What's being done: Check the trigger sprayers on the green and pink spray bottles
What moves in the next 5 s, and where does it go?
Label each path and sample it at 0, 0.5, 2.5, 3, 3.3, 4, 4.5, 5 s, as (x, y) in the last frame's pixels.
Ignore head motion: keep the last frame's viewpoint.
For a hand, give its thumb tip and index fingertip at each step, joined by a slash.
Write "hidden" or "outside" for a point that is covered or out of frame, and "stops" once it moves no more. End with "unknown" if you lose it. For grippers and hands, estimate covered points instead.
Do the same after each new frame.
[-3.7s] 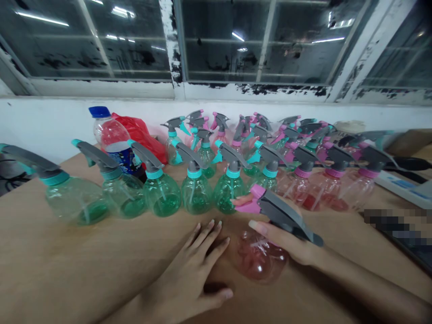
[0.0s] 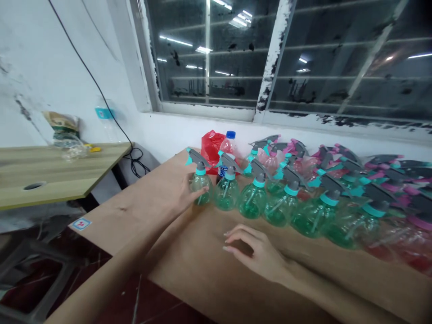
green spray bottle: (200, 184) (240, 231) (262, 182) stops
left hand: (202, 180)/(198, 173) (246, 242)/(231, 217) (323, 282)/(315, 243) stops
right hand: (230, 250)/(228, 247) (264, 257)/(263, 221) unknown

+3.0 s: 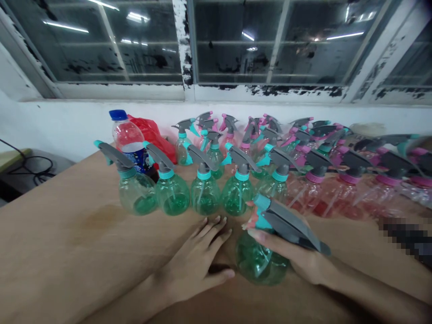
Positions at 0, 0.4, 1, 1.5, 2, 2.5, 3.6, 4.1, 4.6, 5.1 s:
green spray bottle: (136, 188) (136, 188) (136, 188) (136, 188) (136, 188) (136, 188) (136, 188) (136, 188) (136, 188) (203, 277)
left hand: (233, 276)/(232, 231) (234, 275)/(234, 231) (233, 275)/(234, 232) (233, 274)/(234, 231) (234, 275)/(233, 233) (233, 275)/(233, 233) (233, 275)/(234, 233) (233, 273)/(232, 233) (235, 278)/(234, 233) (223, 323)/(210, 244)
right hand: (253, 231)/(248, 226) (254, 243)/(242, 211) (247, 230)/(238, 213) (249, 228)/(242, 218) (247, 222)/(239, 201) (246, 223)/(236, 201) (244, 224)/(233, 201) (245, 224)/(235, 204) (247, 225)/(238, 205) (173, 261)/(175, 230)

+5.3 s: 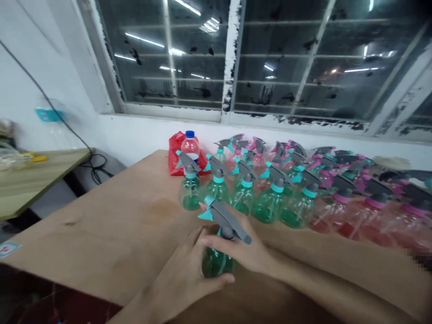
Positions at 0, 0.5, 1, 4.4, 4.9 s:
green spray bottle: (219, 248) (155, 204) (164, 189) (207, 180) (207, 180)
green spray bottle: (191, 187) (191, 187) (189, 190) (309, 240) (310, 239)
left hand: (230, 275)/(223, 233) (157, 212)/(150, 192) (167, 197)/(160, 180) (291, 277)/(279, 236) (289, 275)/(280, 236)
right hand: (203, 244)/(202, 211) (186, 171)/(193, 166) (184, 168)/(195, 169) (306, 216)/(296, 212) (307, 214)/(294, 204)

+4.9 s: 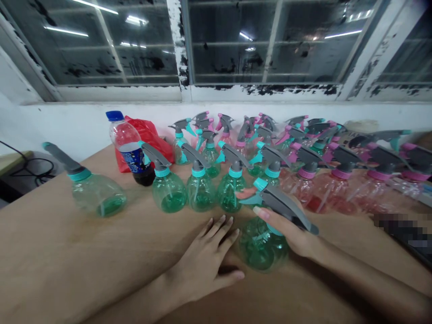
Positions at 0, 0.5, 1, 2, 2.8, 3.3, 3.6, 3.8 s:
right hand: (254, 210)/(243, 198) (255, 212)/(242, 194) (254, 210)/(250, 209) (253, 209)/(242, 194) (253, 210)/(246, 199) (255, 210)/(245, 195) (255, 210)/(246, 195) (254, 209)/(247, 203)

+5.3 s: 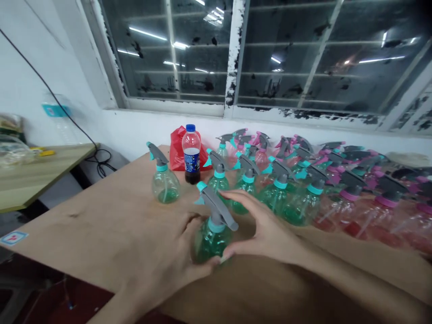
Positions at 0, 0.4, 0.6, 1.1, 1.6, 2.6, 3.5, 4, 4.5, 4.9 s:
green spray bottle: (213, 236) (188, 200) (188, 194) (190, 186) (192, 181) stops
green spray bottle: (218, 183) (218, 183) (215, 190) (218, 203) (255, 250) hidden (311, 248) stops
left hand: (216, 254)/(212, 220) (188, 208)/(180, 193) (188, 201)/(180, 188) (191, 194)/(182, 177) (266, 283)/(246, 230) (303, 296)/(286, 235) (291, 276)/(280, 231) (290, 274)/(280, 232) unknown
right hand: (221, 252)/(221, 194) (207, 162)/(220, 154) (208, 160)/(217, 158) (209, 172)/(217, 169) (253, 223)/(256, 216) unknown

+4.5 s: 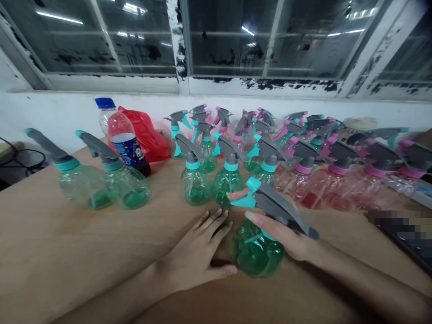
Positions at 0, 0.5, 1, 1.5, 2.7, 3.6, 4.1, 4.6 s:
green spray bottle: (259, 241) (259, 241) (261, 241) (259, 240) (259, 240) (259, 239) (259, 242) (243, 250)

